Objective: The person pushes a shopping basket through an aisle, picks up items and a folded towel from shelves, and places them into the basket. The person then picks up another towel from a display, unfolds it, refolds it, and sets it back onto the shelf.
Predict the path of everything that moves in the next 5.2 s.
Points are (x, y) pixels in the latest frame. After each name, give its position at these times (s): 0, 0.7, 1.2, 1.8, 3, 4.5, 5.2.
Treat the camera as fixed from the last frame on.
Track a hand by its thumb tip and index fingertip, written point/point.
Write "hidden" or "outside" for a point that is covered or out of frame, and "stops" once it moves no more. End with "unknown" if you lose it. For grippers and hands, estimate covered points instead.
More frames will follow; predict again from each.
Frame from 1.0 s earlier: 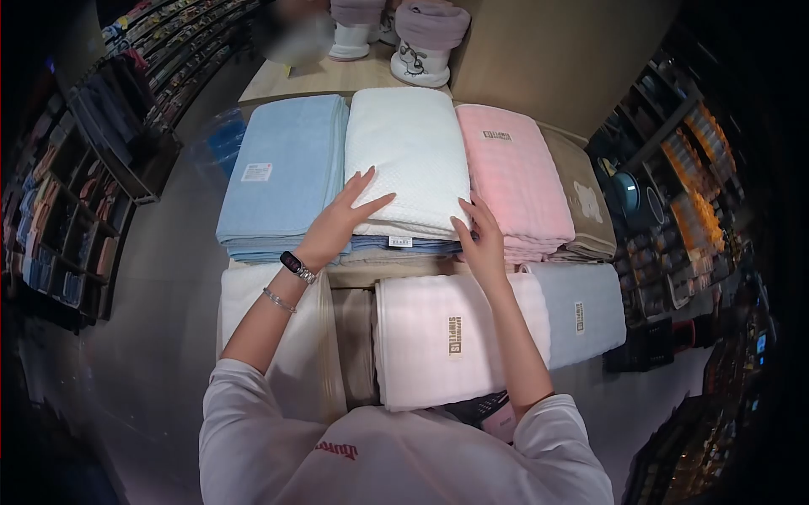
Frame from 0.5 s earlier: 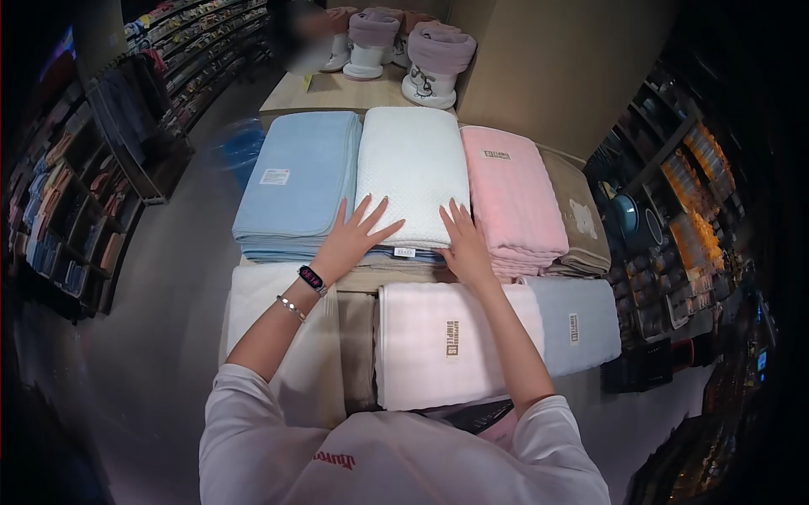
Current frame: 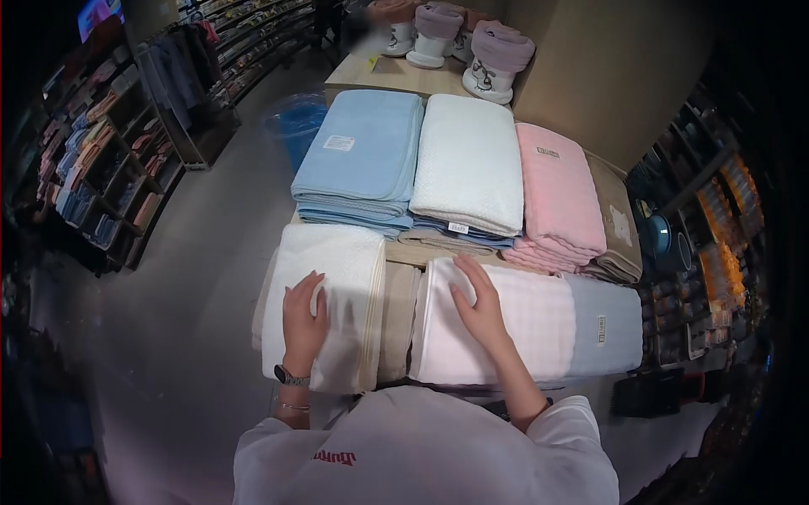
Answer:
white textured towel with cream edging: (329, 307) (326, 318) (325, 241) (335, 335) (479, 147) (472, 152) (472, 152)
left hand: (325, 296)/(322, 279) (282, 346)/(279, 333) (260, 323)/(183, 290) (272, 349)/(244, 310) (478, 187)/(481, 164) (478, 174)/(473, 148) (462, 334)/(459, 299)
right hand: (452, 288)/(457, 260) (358, 322)/(360, 309) (374, 349)/(360, 312) (413, 343)/(391, 316) (527, 129)/(526, 125) (467, 127)/(470, 115) (522, 400)/(538, 387)

